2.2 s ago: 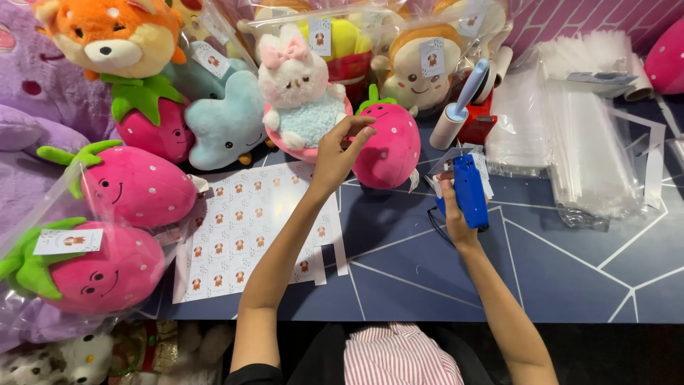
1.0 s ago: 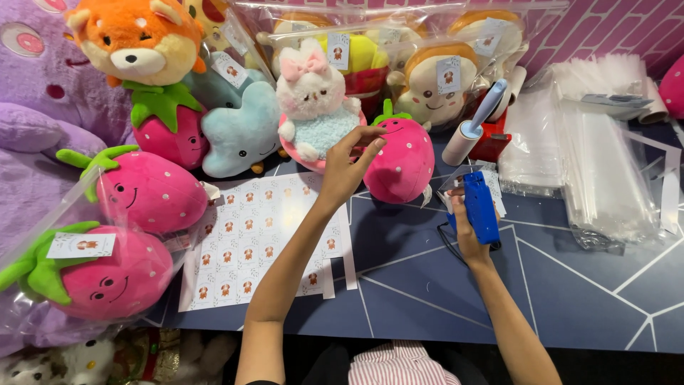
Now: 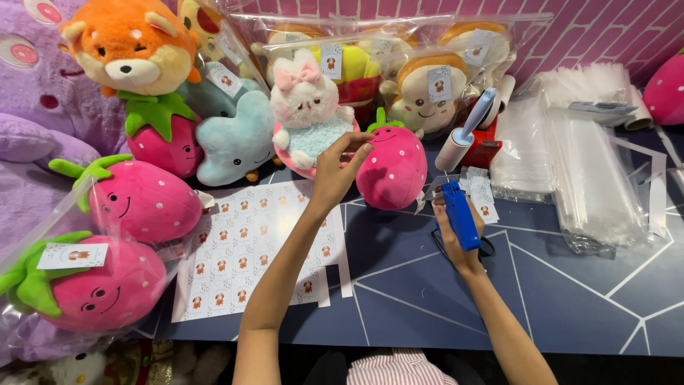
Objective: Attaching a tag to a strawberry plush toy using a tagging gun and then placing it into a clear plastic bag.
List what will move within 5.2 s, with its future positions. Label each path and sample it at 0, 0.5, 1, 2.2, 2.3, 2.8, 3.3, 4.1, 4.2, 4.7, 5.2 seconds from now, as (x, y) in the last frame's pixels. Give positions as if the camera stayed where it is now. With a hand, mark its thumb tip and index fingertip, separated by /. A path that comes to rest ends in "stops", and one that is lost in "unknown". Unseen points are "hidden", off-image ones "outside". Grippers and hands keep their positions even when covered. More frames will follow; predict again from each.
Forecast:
pink strawberry plush: (392, 167) (392, 167) (392, 167) (396, 187) (396, 194) (392, 201) (389, 184) (384, 189) stops
blue tagging gun: (458, 214) (459, 215) (460, 214) (475, 213) (474, 214) (469, 218) (459, 218) (447, 211) (446, 207) (438, 195) (438, 188)
pale blue printed paper tag: (439, 187) (440, 188) (441, 188) (447, 189) (447, 190) (441, 194) (435, 195) (419, 183) (418, 181) (407, 175) (406, 170)
left hand: (372, 145)/(374, 135) (373, 146)/(374, 136) (372, 149)/(373, 137) (396, 178)/(385, 151) (389, 164)/(381, 141) (382, 151)/(379, 145) (397, 148)/(393, 134) (388, 159)/(391, 136) (387, 158)/(390, 136) (388, 155)/(385, 139) (387, 152)/(381, 143)
right hand: (436, 203)/(437, 208) (436, 201)/(435, 205) (436, 200)/(437, 207) (445, 199)/(442, 208) (447, 210)/(446, 213) (434, 210)/(435, 210) (428, 212)/(428, 210) (423, 203)/(426, 202) (421, 197)/(425, 197) (416, 188)/(419, 192) (412, 182)/(420, 192)

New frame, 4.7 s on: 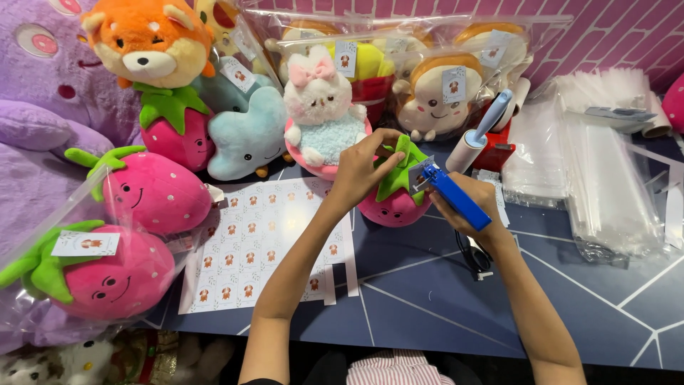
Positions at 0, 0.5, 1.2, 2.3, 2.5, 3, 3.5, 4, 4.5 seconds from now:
blue tagging gun: (454, 196) (454, 188) (450, 186) (448, 189) (446, 190) (441, 194) stops
left hand: (403, 154)/(401, 137) (403, 151)/(397, 141) (410, 152)/(404, 143) (406, 156)/(413, 146) (407, 156)/(416, 148) (409, 157)/(417, 153) stops
right hand: (431, 187)/(434, 192) (428, 182)/(435, 192) (426, 180)/(438, 195) (427, 183)/(440, 194) (424, 184)/(437, 193) (424, 181)/(437, 196) (420, 180)/(434, 187) stops

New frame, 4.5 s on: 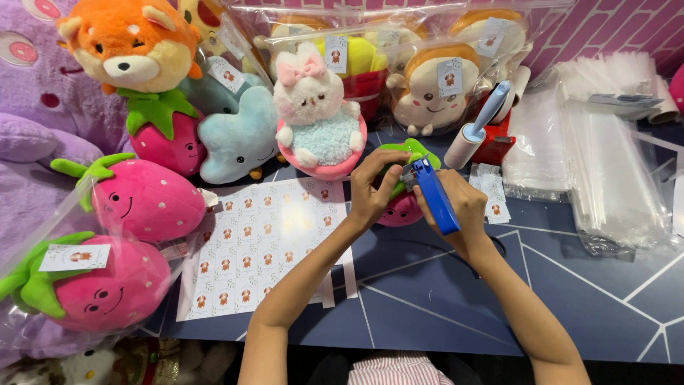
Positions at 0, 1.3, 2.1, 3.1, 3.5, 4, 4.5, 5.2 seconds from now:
left hand: (399, 162)/(412, 155) (398, 181)/(407, 157) (396, 192)/(407, 158) (405, 186)/(411, 156) (405, 184)/(411, 156) (408, 173)/(407, 157) (409, 161)/(407, 155) (406, 159)/(405, 155)
right hand: (413, 183)/(429, 181) (410, 185)/(427, 184) (411, 186)/(428, 185) (415, 183)/(432, 188) (414, 182)/(433, 192) (414, 184)/(432, 195) (412, 182)/(431, 193) (408, 191)/(426, 186)

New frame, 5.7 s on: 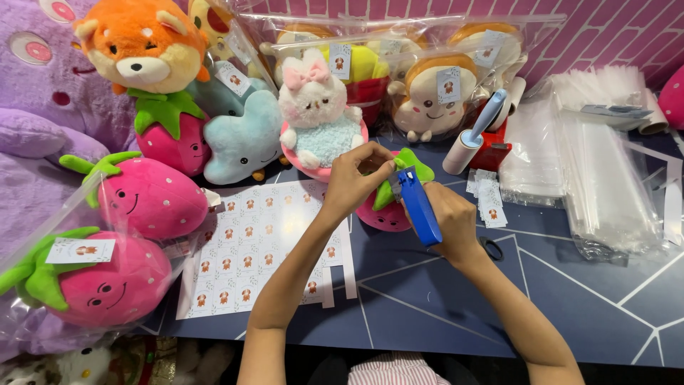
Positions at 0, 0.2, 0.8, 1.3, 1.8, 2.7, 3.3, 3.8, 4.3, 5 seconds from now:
blue tagging gun: (419, 206) (420, 206) (423, 206) (426, 202) (442, 200) (503, 210) (538, 231) (527, 243) stops
pale blue printed paper tag: (398, 185) (397, 185) (398, 186) (396, 174) (395, 165) (399, 161) (394, 153) (398, 156) (401, 171) (409, 156)
left hand: (396, 165)/(396, 159) (396, 164)/(398, 156) (396, 171)/(400, 160) (384, 153)/(384, 144) (381, 147)/(381, 139) (384, 145)/(386, 137) (369, 132)/(380, 132) (387, 139)/(386, 135) (397, 153)/(389, 145) (372, 163)/(372, 138)
right hand: (403, 202)/(421, 189) (403, 201)/(420, 190) (406, 199)/(421, 192) (404, 194)/(418, 191) (414, 195)/(423, 200) (480, 206)/(473, 207) (518, 213)/(541, 217) (522, 226)/(543, 225) (470, 211)/(474, 192) (402, 198)/(424, 154)

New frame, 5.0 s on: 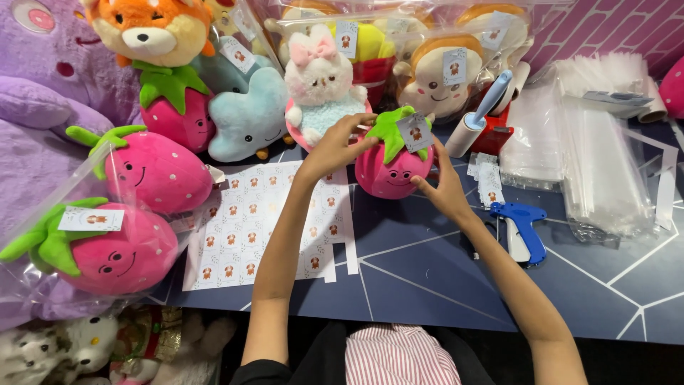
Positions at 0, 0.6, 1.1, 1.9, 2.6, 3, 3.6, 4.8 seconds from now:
pink strawberry plush: (394, 157) (412, 128) stops
pale blue printed paper tag: (415, 133) (428, 96) stops
left hand: (378, 139)/(379, 114) (421, 135)/(390, 90) (420, 126)/(391, 94) (406, 110)/(392, 95) (424, 133)/(390, 90) (419, 127)/(387, 92) (417, 152)/(392, 89) (418, 126)/(390, 94)
right hand: (406, 175)/(429, 132) (422, 136)/(443, 103) (422, 133)/(442, 100) (411, 126)/(444, 100) (441, 120)/(439, 103) (418, 155)/(444, 99) (422, 142)/(445, 100) (416, 153)/(443, 106)

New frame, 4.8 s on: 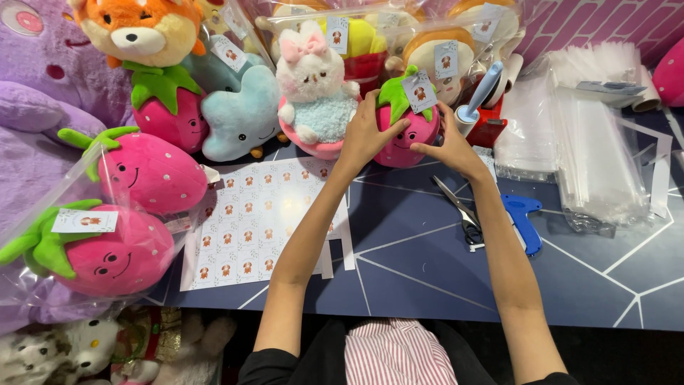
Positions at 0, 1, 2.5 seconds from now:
pink strawberry plush: (405, 124) (408, 110) (403, 111)
pale blue printed paper tag: (419, 92) (422, 74) (419, 71)
left hand: (411, 122)/(382, 91) (412, 127)/(386, 67) (360, 196)/(360, 180)
right hand: (409, 148)/(435, 101) (415, 128)/(437, 85) (438, 184)/(436, 172)

